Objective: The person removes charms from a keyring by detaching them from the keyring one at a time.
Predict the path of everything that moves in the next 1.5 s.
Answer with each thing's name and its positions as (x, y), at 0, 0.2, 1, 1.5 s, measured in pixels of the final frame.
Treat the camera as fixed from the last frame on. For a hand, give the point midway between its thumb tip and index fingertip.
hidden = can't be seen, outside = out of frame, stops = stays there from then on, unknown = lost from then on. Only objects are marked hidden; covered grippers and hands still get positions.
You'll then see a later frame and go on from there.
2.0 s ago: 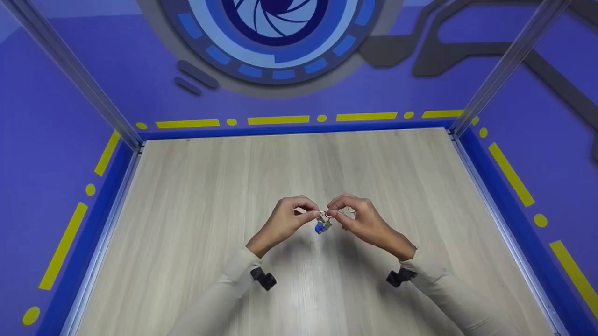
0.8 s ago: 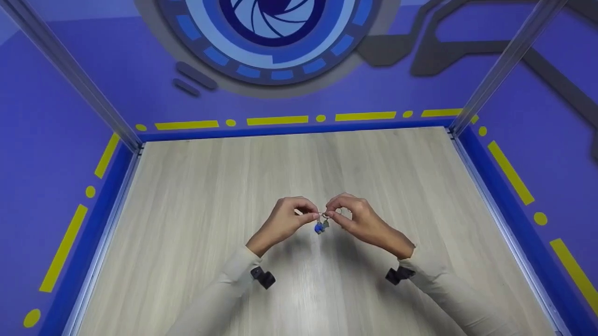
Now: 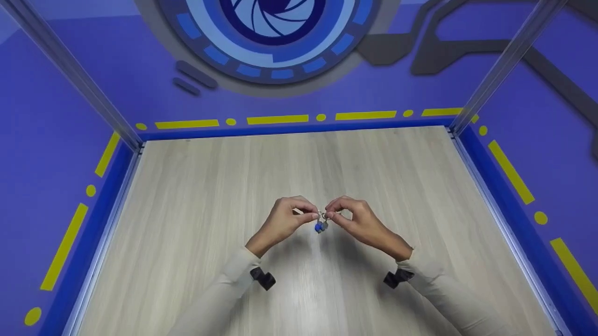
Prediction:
small metal keyring: (320, 214) (320, 215) (302, 220) (285, 228)
gray and yellow charm: (324, 225) (324, 225) (346, 223) (364, 228)
left hand: (323, 218) (324, 219) (303, 223) (287, 229)
right hand: (330, 219) (329, 220) (347, 220) (372, 221)

